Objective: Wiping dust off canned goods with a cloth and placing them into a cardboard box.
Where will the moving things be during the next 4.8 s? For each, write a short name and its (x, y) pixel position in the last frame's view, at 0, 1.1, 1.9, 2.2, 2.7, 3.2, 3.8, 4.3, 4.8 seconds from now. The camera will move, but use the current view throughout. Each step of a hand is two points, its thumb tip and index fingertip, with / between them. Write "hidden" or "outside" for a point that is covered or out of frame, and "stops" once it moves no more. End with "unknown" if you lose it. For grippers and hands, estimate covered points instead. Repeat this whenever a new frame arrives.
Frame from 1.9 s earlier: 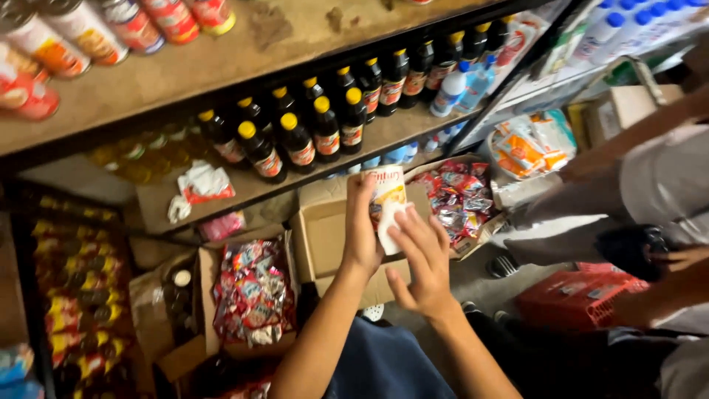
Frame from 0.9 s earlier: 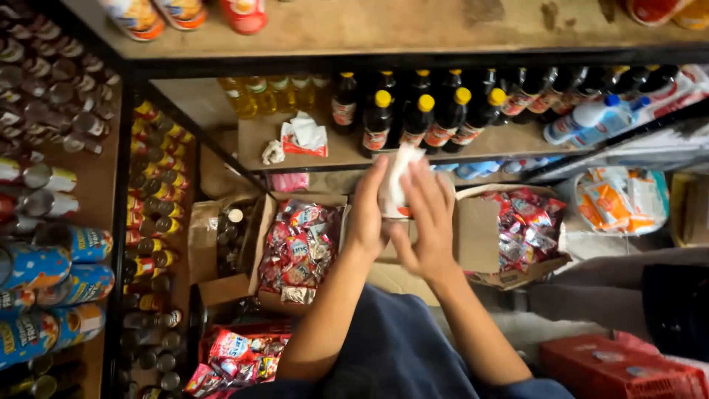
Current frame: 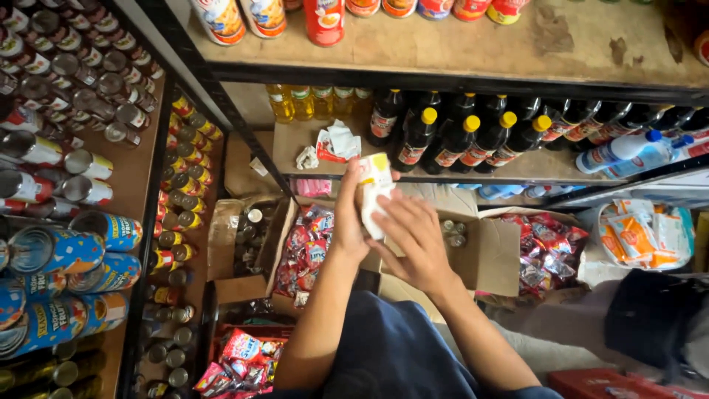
white and orange Century tuna can: (374, 180) (378, 177) (352, 176) (327, 184) (308, 199) (318, 198) (413, 192) (474, 198) (409, 183)
white wiping cloth: (374, 211) (402, 178) (361, 196) (337, 207) (338, 197) (318, 221) (412, 209) (498, 195) (432, 194)
left hand: (357, 162)/(380, 161) (398, 179)/(387, 149) (372, 173)/(359, 152) (345, 184)/(327, 164) (330, 193)/(307, 174) (336, 190)/(319, 174) (433, 197)/(424, 174) (485, 211)/(496, 177) (426, 189)/(423, 160)
right hand: (372, 238)/(374, 213) (416, 186)/(400, 175) (374, 194)/(366, 185) (342, 196)/(337, 197) (336, 196)/(332, 192) (323, 214)/(321, 213) (413, 211)/(414, 203) (498, 206)/(497, 190) (431, 195)/(431, 188)

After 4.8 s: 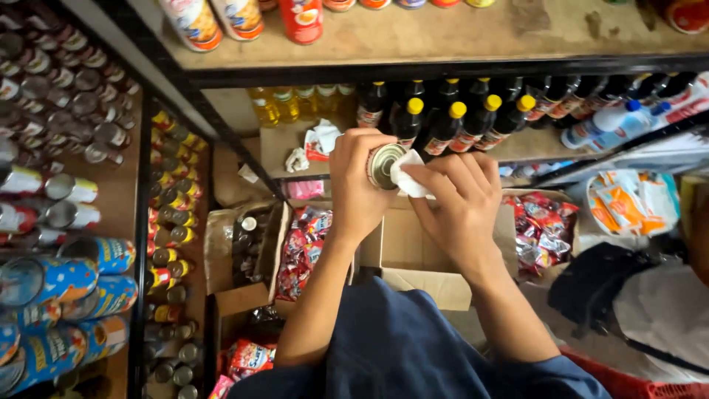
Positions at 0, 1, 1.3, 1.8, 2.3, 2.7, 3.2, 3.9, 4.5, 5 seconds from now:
white and orange Century tuna can: (387, 166) (372, 161) (391, 164) (392, 168) (407, 166) (411, 166) (422, 167) (453, 198) (446, 216) (435, 232)
white wiping cloth: (410, 175) (390, 187) (395, 188) (424, 183) (433, 187) (434, 178) (431, 201) (471, 243) hidden hidden
left hand: (405, 171)/(397, 142) (342, 138)/(378, 142) (368, 141)/(401, 151) (368, 140)/(403, 149) (383, 137)/(416, 149) (392, 140)/(422, 152) (400, 139)/(432, 153) (478, 223)/(455, 186) (448, 235)/(441, 211) (438, 239)/(428, 228)
right hand: (409, 176)/(408, 169) (398, 199)/(386, 185) (406, 192)/(390, 192) (433, 188)/(414, 190) (436, 190)/(418, 191) (443, 187)/(426, 187) (445, 206)/(431, 204) (472, 245)/(465, 220) (429, 234)/(442, 222) (422, 244)/(428, 244)

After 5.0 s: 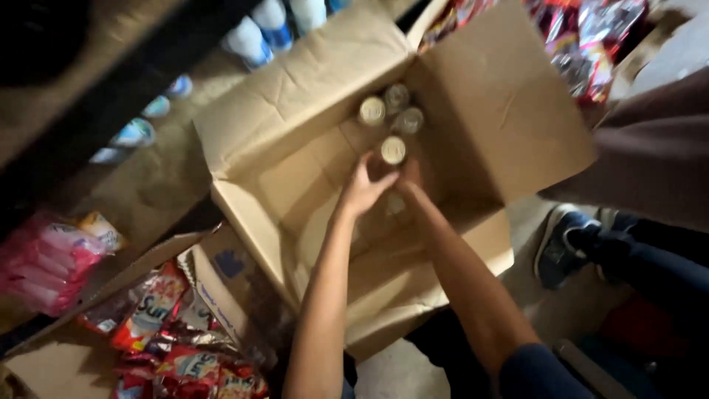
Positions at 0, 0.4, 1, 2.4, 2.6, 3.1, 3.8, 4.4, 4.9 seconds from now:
white and orange Century tuna can: (390, 155) (392, 130) hidden hidden hidden hidden hidden hidden hidden
left hand: (401, 176)/(374, 154) (406, 157)/(384, 144) unknown
right hand: (387, 166)/(397, 155) (388, 156)/(402, 148) (332, 358)/(297, 224) unknown

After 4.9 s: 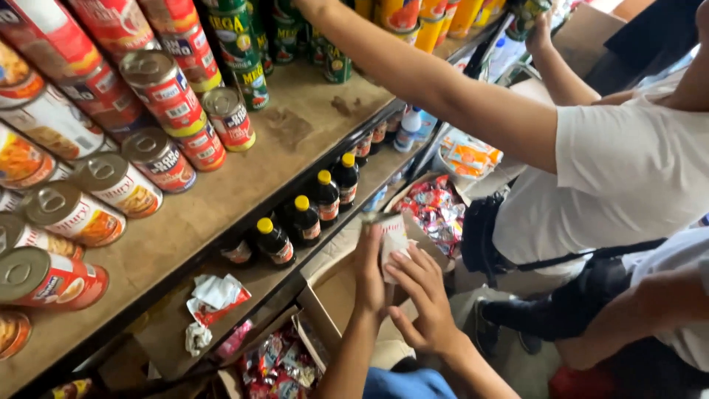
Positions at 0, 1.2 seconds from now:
white wiping cloth: (392, 266) (402, 220)
left hand: (377, 231)/(388, 230) (382, 213)/(396, 209)
right hand: (393, 310)/(391, 266) (400, 295)/(400, 242)

